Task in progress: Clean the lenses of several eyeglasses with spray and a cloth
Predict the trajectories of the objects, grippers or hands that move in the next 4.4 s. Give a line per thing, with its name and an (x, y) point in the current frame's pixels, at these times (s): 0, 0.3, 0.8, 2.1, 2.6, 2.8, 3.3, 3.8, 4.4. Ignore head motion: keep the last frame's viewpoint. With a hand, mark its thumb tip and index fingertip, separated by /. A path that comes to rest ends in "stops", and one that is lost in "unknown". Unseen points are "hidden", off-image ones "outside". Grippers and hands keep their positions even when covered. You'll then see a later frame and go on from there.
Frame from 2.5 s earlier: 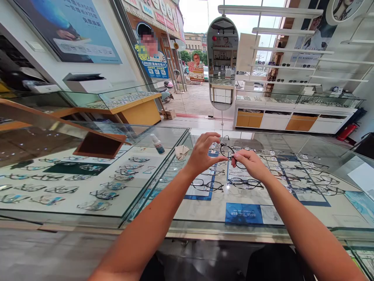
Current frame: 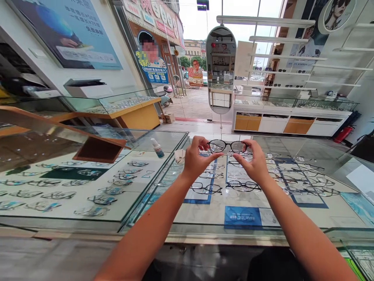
black round-framed eyeglasses: (227, 146) (228, 137) (249, 93) (242, 103) (243, 107) (243, 107) (244, 108) stops
left hand: (224, 153)/(205, 145) (224, 143)/(202, 136) (237, 104)/(215, 84) (231, 113)/(215, 94) (231, 119)/(217, 101) (231, 119)/(220, 102) (233, 121)/(221, 105) stops
right hand: (233, 153)/(239, 142) (235, 142)/(241, 130) (261, 106)/(272, 84) (263, 117)/(268, 93) (268, 118)/(269, 95) (270, 119)/(269, 95) (273, 122)/(271, 94) (272, 121)/(271, 93) (271, 123)/(270, 96)

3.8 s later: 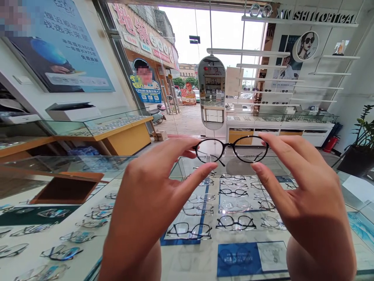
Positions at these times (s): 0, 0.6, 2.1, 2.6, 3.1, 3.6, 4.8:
black round-framed eyeglasses: (229, 149) (230, 150) (232, 149) (232, 149) (229, 147) (227, 143) (229, 134)
left hand: (218, 164)/(205, 145) (220, 164)/(206, 145) (225, 162)/(202, 142) (224, 163)/(202, 144) (217, 158)/(204, 140) (216, 153)/(204, 131) (215, 142)/(187, 113)
right hand: (258, 162)/(253, 134) (257, 164)/(253, 136) (249, 161)/(248, 137) (249, 161)/(249, 138) (251, 158)/(249, 136) (250, 160)/(248, 132) (273, 139)/(263, 124)

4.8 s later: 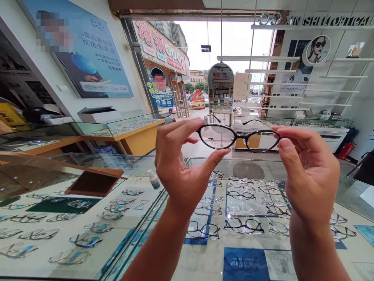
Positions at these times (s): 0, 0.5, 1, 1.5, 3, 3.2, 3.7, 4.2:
black round-framed eyeglasses: (241, 137) (241, 138) (243, 138) (241, 138) (232, 134) (235, 136) (243, 152) (232, 153)
left hand: (227, 145)/(204, 118) (234, 152)/(203, 122) (235, 149)/(207, 122) (235, 153)/(207, 121) (224, 144)/(202, 121) (221, 141)/(211, 122) (225, 139)/(232, 137) (231, 136)/(237, 144)
right hand: (282, 143)/(273, 129) (282, 140)/(282, 133) (284, 139)/(281, 133) (282, 139)/(280, 136) (246, 148)/(242, 138) (244, 150)/(242, 138) (238, 160)/(237, 138) (231, 160)/(230, 142)

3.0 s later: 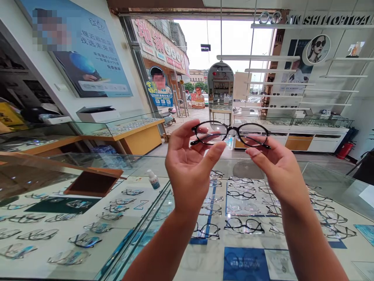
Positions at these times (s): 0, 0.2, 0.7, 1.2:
black round-framed eyeglasses: (232, 133) (236, 136) (244, 152) (233, 153)
left hand: (224, 145)/(202, 121) (222, 141)/(212, 122) (226, 139)/(232, 137) (231, 136)/(238, 143)
right hand: (246, 148)/(243, 138) (244, 150)/(243, 138) (238, 160)/(237, 138) (232, 160)/(230, 142)

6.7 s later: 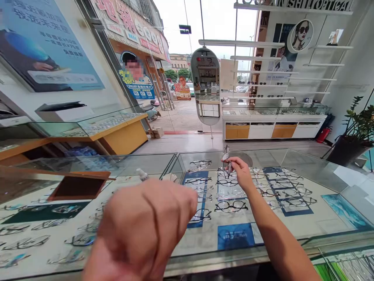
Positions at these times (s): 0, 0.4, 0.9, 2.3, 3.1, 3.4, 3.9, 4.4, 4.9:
black round-framed eyeglasses: (227, 160) (221, 166) (217, 171) (216, 171) (219, 174) (217, 176) (218, 176) (221, 174) (222, 172)
left hand: (163, 243)/(161, 240) (212, 168)/(205, 170) (214, 173)/(211, 176) (216, 174)/(211, 178) (216, 177)/(211, 180) (217, 179)/(211, 180) (216, 179)/(212, 181) (198, 169)/(195, 172) (199, 166)/(197, 170)
right hand: (229, 161)/(227, 162) (225, 165)/(221, 167) (222, 170)/(218, 173) (222, 170)/(219, 171) (219, 172)/(221, 176) (217, 174)/(220, 177) (218, 173)/(221, 176) (223, 172)/(226, 176) (224, 169)/(224, 172)

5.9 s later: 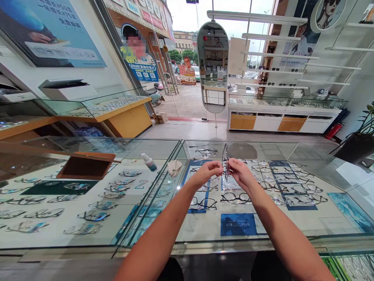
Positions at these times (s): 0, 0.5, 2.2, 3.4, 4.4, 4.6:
black round-framed eyeglasses: (226, 162) (229, 156) (243, 147) (220, 166) (232, 155) (232, 154)
small spray bottle with white top: (150, 162) (150, 162) hidden (211, 165) (143, 163) (143, 165)
left hand: (224, 169)/(219, 171) (215, 157)/(210, 160) unknown
right hand: (227, 161)/(229, 165) (232, 157)/(232, 158) (240, 151)/(242, 153) (221, 166)/(225, 168) (231, 157)/(234, 159) (232, 156)/(234, 159)

